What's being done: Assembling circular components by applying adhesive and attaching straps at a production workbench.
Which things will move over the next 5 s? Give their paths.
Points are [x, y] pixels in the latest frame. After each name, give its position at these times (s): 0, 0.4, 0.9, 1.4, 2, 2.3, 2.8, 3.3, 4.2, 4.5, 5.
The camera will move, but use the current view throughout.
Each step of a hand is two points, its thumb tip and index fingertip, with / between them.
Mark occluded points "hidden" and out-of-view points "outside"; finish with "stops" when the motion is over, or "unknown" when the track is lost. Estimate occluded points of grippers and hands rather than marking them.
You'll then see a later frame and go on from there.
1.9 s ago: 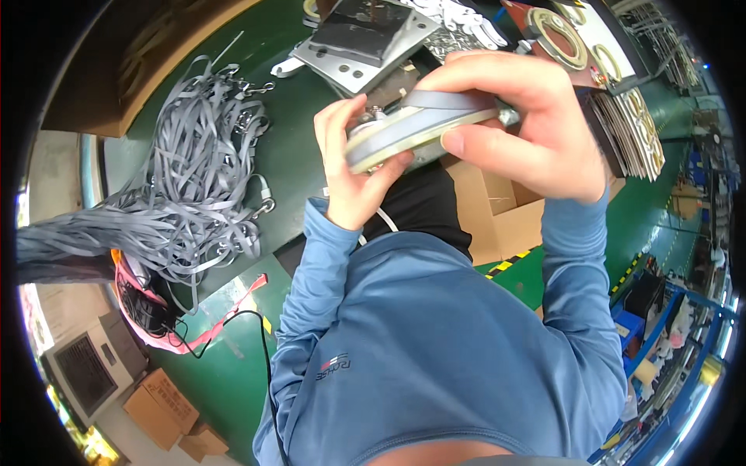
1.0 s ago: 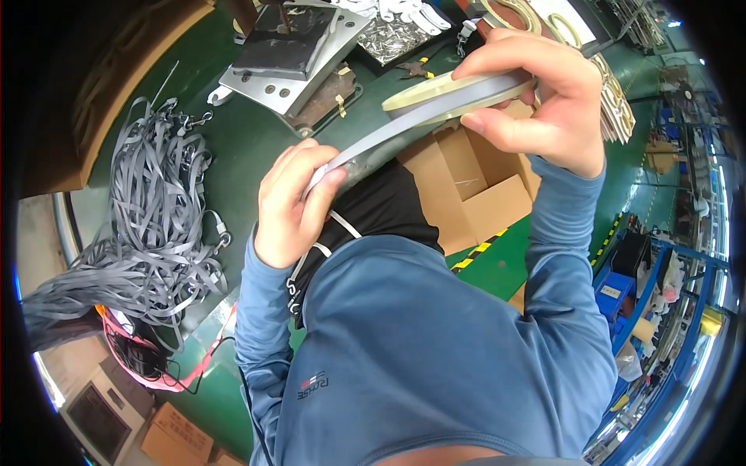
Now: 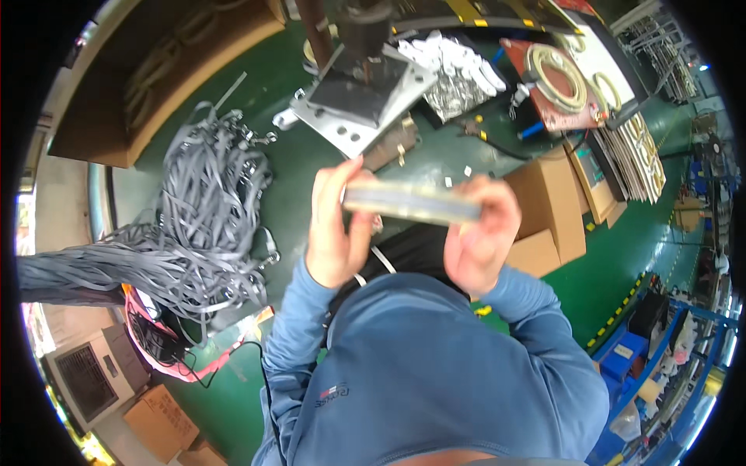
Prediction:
toothed plastic ring with gray strap: [411, 203] [346, 209] [349, 216] [326, 208] [342, 242] [348, 246] [351, 247] [354, 247] [327, 204] stops
clear plastic glue bottle: hidden [286, 2] outside [517, 20] [322, 173] [313, 194] [317, 186] [320, 186] [391, 182] [386, 180] [385, 182]
left hand: [361, 199]/[360, 162] [304, 194]/[299, 179] [316, 204]/[309, 184] [288, 188]/[282, 166] [393, 233]/[415, 248] [399, 241]/[421, 259] [401, 243]/[423, 260] [403, 242]/[424, 261] [291, 194]/[281, 186] stops
right hand: [456, 231]/[468, 197] outside [336, 0]/outside [524, 24]/[523, 11] [354, 126]/[347, 84] [275, 199]/[286, 204] [291, 184]/[305, 184] [307, 175]/[317, 180] [373, 181]/[381, 168] [367, 179]/[375, 167] [366, 179]/[375, 169]

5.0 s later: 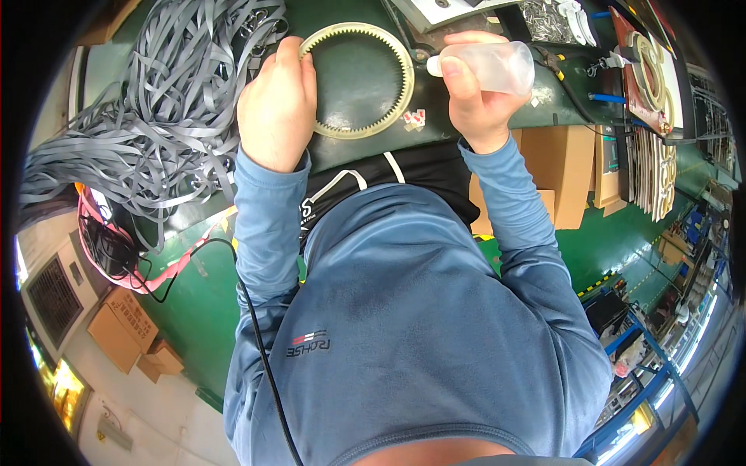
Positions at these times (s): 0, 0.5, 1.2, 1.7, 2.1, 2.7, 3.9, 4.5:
toothed plastic ring with gray strap: [356, 80] [354, 80] [354, 81] [357, 88] [361, 91] [337, 89] [509, 62] [616, 144]
clear plastic glue bottle: [485, 68] [503, 77] [480, 72] hidden hidden hidden hidden hidden
left hand: [308, 57]/[300, 45] [308, 56]/[298, 45] [308, 56]/[298, 45] [307, 67]/[302, 55] [312, 77]/[308, 59] [297, 68]/[293, 52] [467, 76]/[451, 11] [577, 161]/[609, 141]
right hand: [432, 59]/[447, 52] [447, 60]/[460, 58] [421, 68]/[442, 58] unknown

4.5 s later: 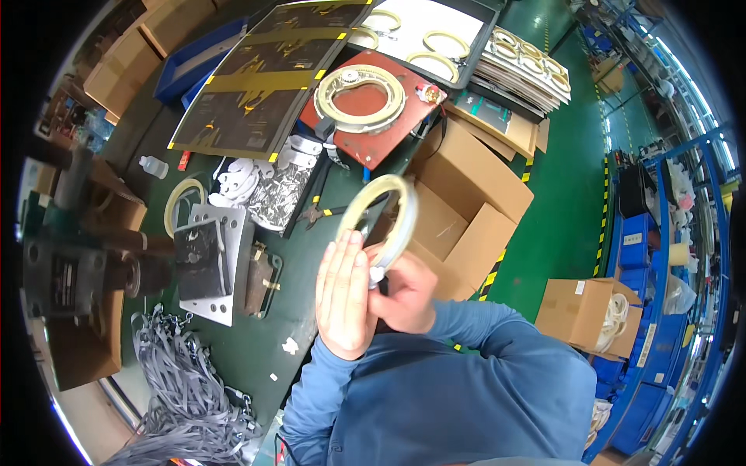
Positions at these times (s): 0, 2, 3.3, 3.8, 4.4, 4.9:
toothed plastic ring with gray strap: [360, 98] [357, 98] [314, 215] [308, 288] [307, 308] [302, 323]
left hand: [369, 278]/[354, 254] [351, 270]/[339, 253] [317, 298]/[326, 286] [311, 337]/[287, 313] [308, 337]/[289, 322] [301, 341]/[271, 318]
right hand: [359, 283]/[364, 258] [375, 65]/[371, 56] [249, 174]/[208, 146] [324, 185]/[319, 210] [284, 274]/[292, 282] [293, 267]/[304, 280]

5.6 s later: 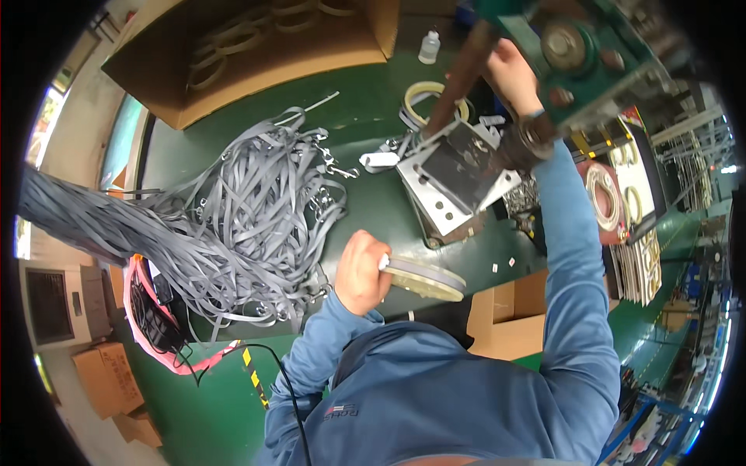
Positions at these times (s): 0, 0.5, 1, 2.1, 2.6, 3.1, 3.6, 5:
toothed plastic ring with gray strap: [422, 277] [418, 271] [410, 262] [410, 306] [410, 305] [410, 308] [378, 268] [380, 266]
clear plastic glue bottle: [429, 48] [455, 24] [611, 241] [477, 263] [468, 263] [467, 272] [504, 273] [464, 261]
left hand: [386, 263]/[387, 249] [381, 259]/[383, 243] [374, 240]/[377, 230] [456, 308]/[459, 338] [458, 307]/[460, 337] [460, 310]/[461, 340] [353, 245]/[340, 249] [354, 244]/[340, 247]
right hand: [479, 54]/[487, 47] [460, 27]/[472, 27] [619, 253]/[618, 206] [416, 284]/[426, 283] [415, 267]/[427, 269] [425, 279]/[434, 270] [499, 261]/[503, 236] [430, 263]/[441, 250]

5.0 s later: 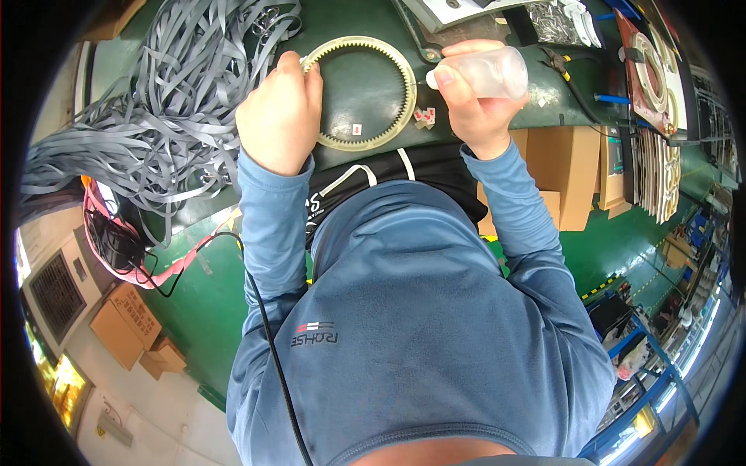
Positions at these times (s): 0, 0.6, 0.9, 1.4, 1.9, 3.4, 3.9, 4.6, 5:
toothed plastic ring with gray strap: [357, 93] [365, 99] [368, 101] [354, 93] [446, 136] [696, 117] [683, 114] hidden hidden
left hand: [317, 67]/[297, 73] [326, 76]/[309, 81] [329, 82]/[314, 83] [306, 72]/[299, 75] [429, 77]/[427, 63] [512, 129]/[525, 105] [516, 130]/[529, 107] [526, 127]/[536, 110] [524, 128]/[535, 111]

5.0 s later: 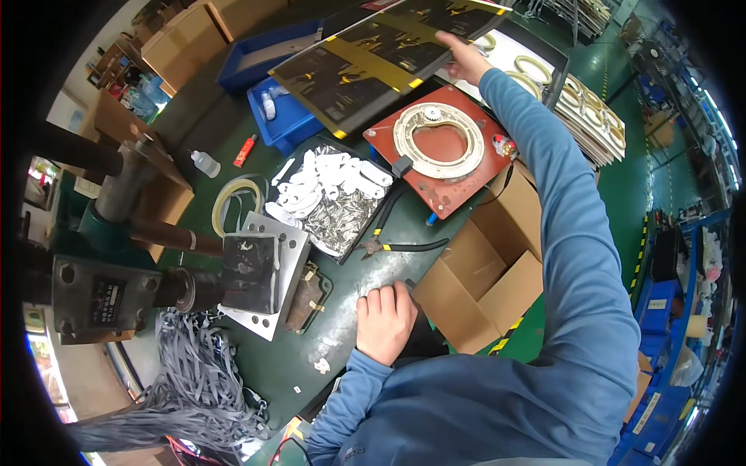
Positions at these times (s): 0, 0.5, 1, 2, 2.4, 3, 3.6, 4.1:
dark board with yellow tape: [385, 56] [487, 58] [504, 67] [394, 197] [394, 197] [394, 197] hidden hidden
gray strap with metal clip: hidden hidden hidden hidden hidden [203, 313] [296, 377] [316, 380]
left hand: [403, 299]/[397, 284] [405, 301]/[396, 283] [405, 302]/[398, 285] [352, 350]/[343, 352] [229, 320]/[220, 317] [216, 314]/[213, 305] [366, 395]/[355, 389] [360, 366]/[380, 339]
right hand: [438, 35]/[438, 44] [546, 49]/[547, 50] [559, 58]/[556, 61] [413, 234]/[396, 212] [304, 371]/[296, 362] [299, 368]/[299, 359] [358, 369]/[361, 379] [393, 362]/[396, 372]

